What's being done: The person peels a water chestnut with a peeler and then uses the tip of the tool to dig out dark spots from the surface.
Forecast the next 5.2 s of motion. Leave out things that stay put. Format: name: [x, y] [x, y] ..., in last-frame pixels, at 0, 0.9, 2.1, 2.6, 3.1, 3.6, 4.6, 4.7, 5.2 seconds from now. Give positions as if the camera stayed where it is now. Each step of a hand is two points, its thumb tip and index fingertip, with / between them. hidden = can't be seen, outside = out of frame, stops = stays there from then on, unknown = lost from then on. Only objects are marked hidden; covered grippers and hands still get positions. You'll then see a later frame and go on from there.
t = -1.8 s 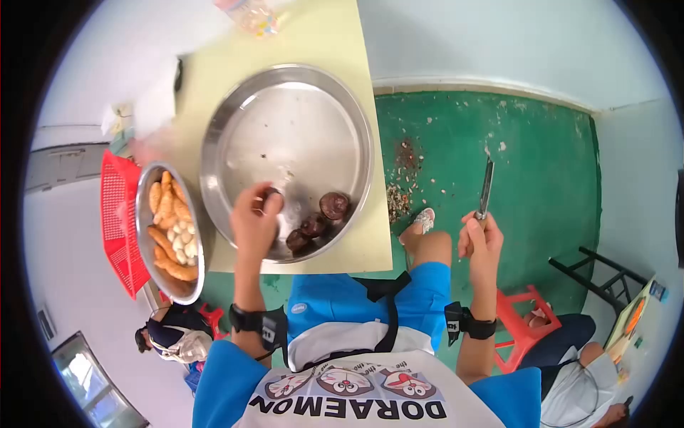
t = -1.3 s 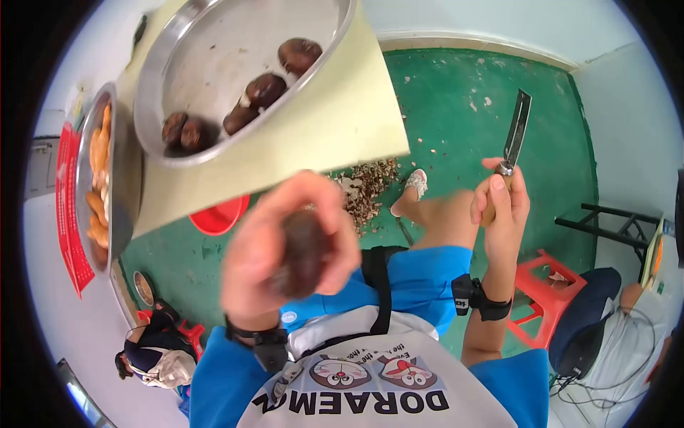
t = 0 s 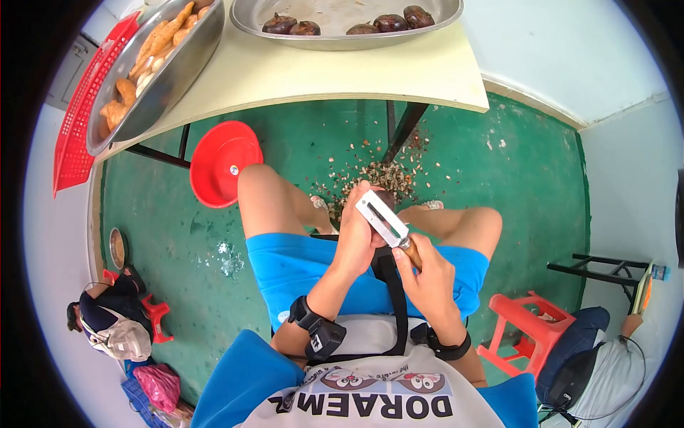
metal peeler with wooden handle: [391, 228] [390, 213] [381, 212] [407, 198] [380, 220] [374, 221] [371, 224] [371, 224] [402, 203]
water chestnut: [382, 202] [371, 211] [363, 210] [375, 195] [364, 211] [364, 204] [353, 210] [353, 211] [369, 204]
left hand: [363, 182]/[381, 195] [360, 190]/[358, 198] [343, 188]/[352, 194] [359, 182]/[381, 192] [349, 191]/[372, 200] [347, 194]/[360, 189] [333, 201]/[347, 195] [334, 203]/[344, 197] [357, 190]/[366, 193]
right hand: [397, 251]/[410, 240] [395, 237]/[401, 230] [386, 238]/[395, 232] [408, 225]/[413, 221] [387, 245]/[400, 229] [381, 247]/[394, 229] [376, 254]/[391, 236] [375, 253]/[389, 237] [403, 231]/[409, 225]

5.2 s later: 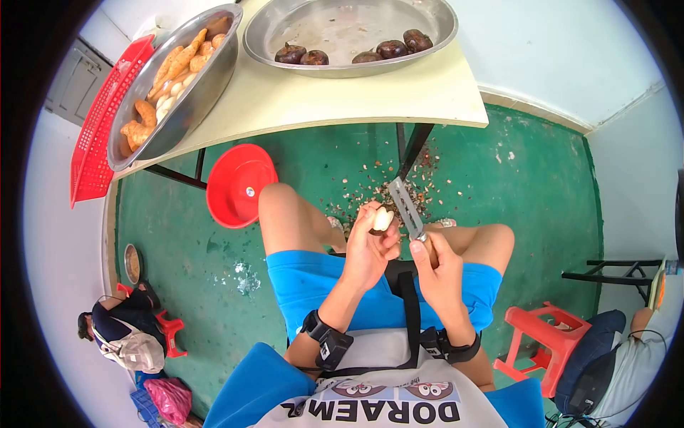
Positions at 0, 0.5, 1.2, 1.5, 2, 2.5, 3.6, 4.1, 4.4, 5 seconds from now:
metal peeler with wooden handle: [411, 218] [396, 232] [390, 226] [415, 204] [391, 231] [409, 215] [405, 217] [397, 253] [389, 259] [377, 259]
water chestnut: [381, 220] [374, 226] [368, 222] [389, 236] [367, 224] [386, 245] [382, 233] [372, 242] [378, 253] [365, 248]
left hand: [369, 207]/[378, 210] [364, 210]/[372, 215] [360, 213]/[359, 208] [379, 231]/[378, 217] [349, 206]/[370, 204] [364, 235]/[377, 228] [379, 235]/[384, 214] [356, 227]/[382, 238] [354, 233]/[385, 235] [342, 232]/[361, 235]
right hand: [413, 244]/[419, 238] [402, 257]/[416, 240] [398, 251]/[404, 258] [419, 226]/[415, 239] [397, 257]/[408, 245] [413, 239]/[417, 246] [418, 245]/[433, 230] [410, 281]/[415, 269] [402, 287]/[408, 273] [384, 282]/[393, 278]

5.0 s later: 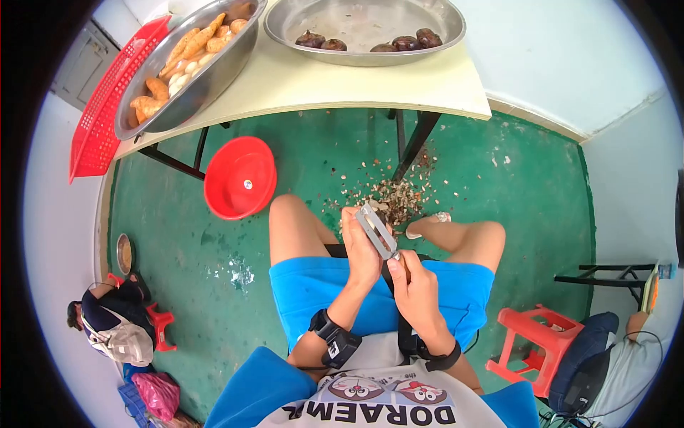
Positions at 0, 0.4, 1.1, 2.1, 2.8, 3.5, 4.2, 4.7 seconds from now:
metal peeler with wooden handle: [383, 240] [383, 232] [375, 225] [390, 217] [383, 223] [372, 232] [373, 228] [397, 215]
water chestnut: [371, 229] [367, 228] [362, 223] [361, 218] [360, 216] [354, 217] [353, 226] [359, 218]
left hand: [350, 211]/[367, 216] [352, 213]/[358, 217] [350, 214]/[352, 215] [344, 202]/[364, 203] [339, 199]/[366, 195] [336, 207]/[358, 207] [336, 212]/[344, 214] [341, 207]/[362, 211]
right hand: [390, 262]/[398, 260] [391, 255]/[398, 261] [388, 247]/[390, 257] [399, 240]/[400, 239] [391, 247]/[398, 240] [380, 255]/[392, 241] [379, 255]/[388, 252] [402, 238]/[408, 238]

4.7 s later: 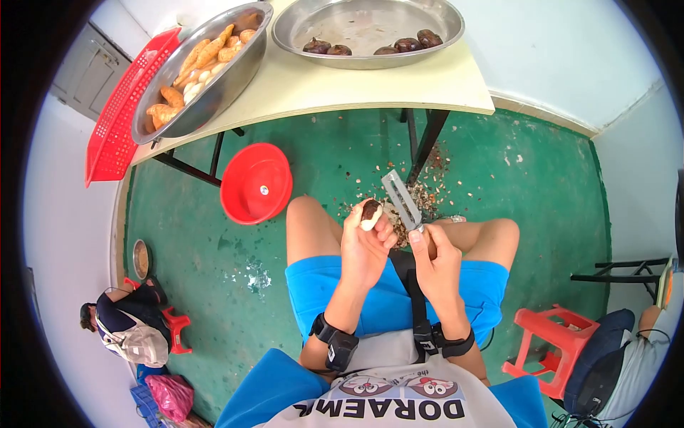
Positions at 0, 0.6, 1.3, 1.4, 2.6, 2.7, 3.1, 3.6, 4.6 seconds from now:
metal peeler with wooden handle: [407, 211] [378, 228] [414, 200] [424, 196] [379, 228] [378, 229] [377, 229] [409, 201] [377, 223]
water chestnut: [371, 214] [359, 217] [382, 234] [375, 225] [358, 215] [357, 218] [354, 225] [372, 219] [356, 220]
left hand: [353, 204]/[373, 208] [333, 207]/[350, 204] [364, 218]/[369, 218] [360, 213]/[369, 212] [342, 209]/[344, 209] [342, 209]/[342, 210] [341, 209]/[334, 213] [357, 206]/[369, 207] [340, 212]/[341, 210]
right hand: [413, 233]/[419, 234] [386, 250]/[399, 238] [418, 221]/[423, 228] [429, 218]/[431, 226] [388, 251]/[401, 237] [387, 249]/[401, 235] [383, 253]/[394, 241] [416, 223]/[418, 230] [383, 248]/[392, 248]

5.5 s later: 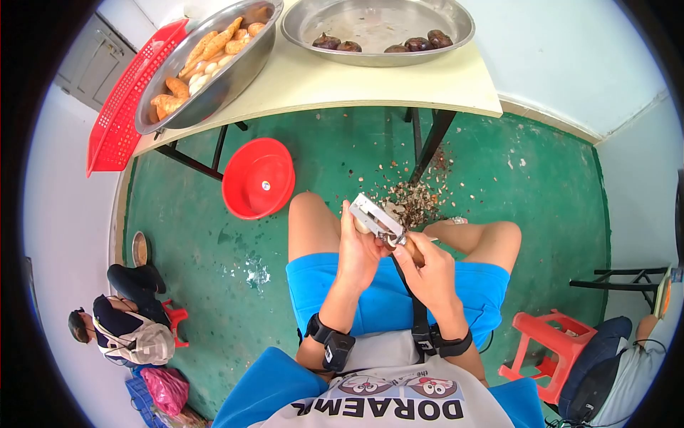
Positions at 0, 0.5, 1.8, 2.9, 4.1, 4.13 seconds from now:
metal peeler with wooden handle: [387, 226] [380, 230] [428, 198] [376, 234] [439, 198] [442, 198]
left hand: [347, 203]/[382, 208] [333, 208]/[369, 213] [351, 207]/[376, 211] [333, 211]/[360, 209] [354, 203]/[383, 209] [355, 203]/[384, 210]
right hand: [394, 249]/[406, 236] [389, 253]/[401, 240] [430, 222]/[431, 232] [384, 257]/[398, 247] [436, 222]/[432, 231] [437, 222]/[433, 230]

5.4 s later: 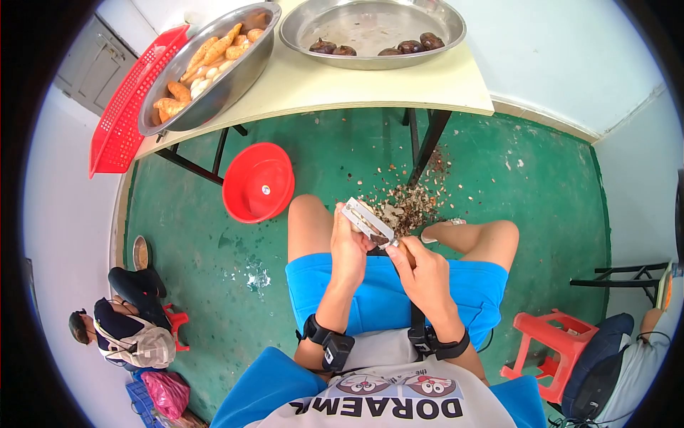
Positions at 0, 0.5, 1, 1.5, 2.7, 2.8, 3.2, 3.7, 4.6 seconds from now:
metal peeler with wooden handle: [377, 228] [377, 230] [420, 201] [408, 209] [385, 226] [386, 226] [388, 221] [387, 215] [411, 200]
water chestnut: [360, 219] [363, 220] [383, 233] [377, 221] [365, 221] [365, 222] [370, 220] [368, 215] [394, 228]
left hand: [339, 204]/[363, 201] [343, 210]/[362, 207] [361, 213]/[380, 218] [358, 201]/[383, 213] [353, 207]/[357, 207] [353, 208]/[355, 209] [358, 207]/[352, 207] [363, 207]/[357, 206] [393, 232]/[401, 211]
right hand: [390, 249]/[401, 249] [390, 249]/[402, 250] [426, 223]/[431, 235] [418, 232]/[421, 237] [396, 245]/[407, 244] [397, 244]/[408, 244] [397, 243]/[406, 246] [398, 237]/[401, 247] [419, 228]/[431, 217]

